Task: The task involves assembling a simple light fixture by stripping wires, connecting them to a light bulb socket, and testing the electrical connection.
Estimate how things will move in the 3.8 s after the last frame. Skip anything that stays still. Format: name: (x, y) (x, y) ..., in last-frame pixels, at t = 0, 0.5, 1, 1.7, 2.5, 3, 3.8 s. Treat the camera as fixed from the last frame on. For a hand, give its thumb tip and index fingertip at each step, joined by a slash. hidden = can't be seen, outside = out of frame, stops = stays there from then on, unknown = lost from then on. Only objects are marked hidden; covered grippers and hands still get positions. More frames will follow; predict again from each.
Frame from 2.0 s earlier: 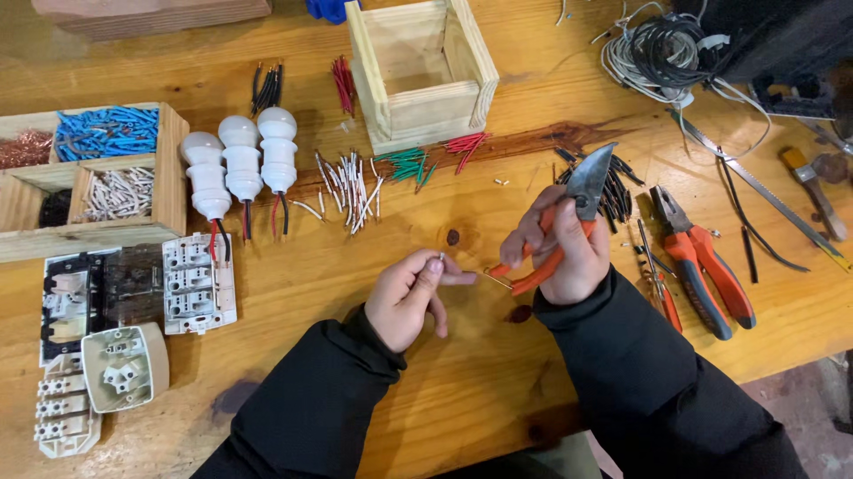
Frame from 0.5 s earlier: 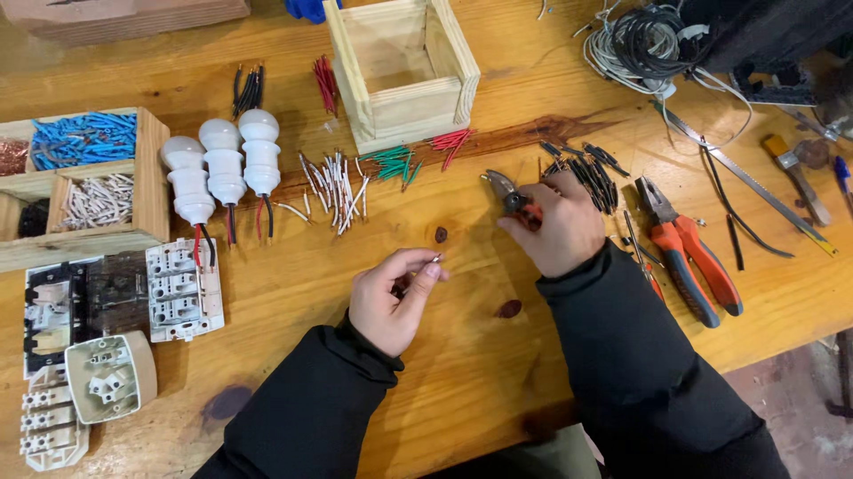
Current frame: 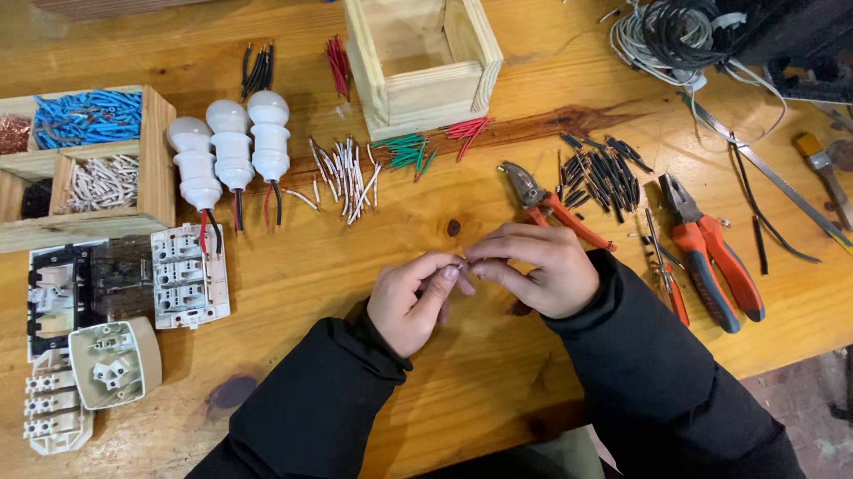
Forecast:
right hand: (474, 263)/(461, 257) (470, 263)/(463, 266) (470, 265)/(465, 265) (469, 265)/(465, 266) (471, 266)/(462, 269) (483, 249)/(477, 254) (468, 260)/(467, 262)

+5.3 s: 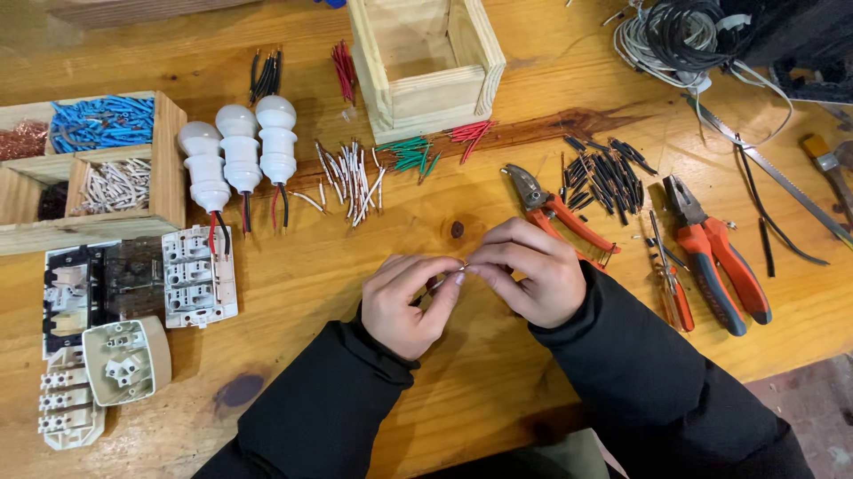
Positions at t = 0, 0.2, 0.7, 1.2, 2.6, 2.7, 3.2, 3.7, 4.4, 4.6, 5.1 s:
orange and grey combination pliers: (708, 246) (708, 246) (708, 246) (706, 243) (654, 276) (652, 277) (653, 284) (647, 286) stops
short white wire piece: (461, 269) (460, 268) (487, 281) (691, 313) (546, 331) (547, 331) (542, 329) stops
left hand: (462, 271)/(462, 266) (463, 271)/(464, 258) (485, 287)/(490, 281) (683, 321)/(689, 317) (537, 327)/(552, 327) (538, 329)/(553, 328) (537, 330)/(545, 329) (532, 328)/(542, 324) (529, 325)/(531, 314) (526, 327)/(535, 319) (529, 323)/(541, 321)
right hand: (469, 258)/(467, 265) (475, 260)/(474, 264) (543, 285)/(540, 288) (725, 284)/(755, 268) (647, 277)/(614, 263) (644, 278)/(611, 265) (635, 279)/(619, 276) stops

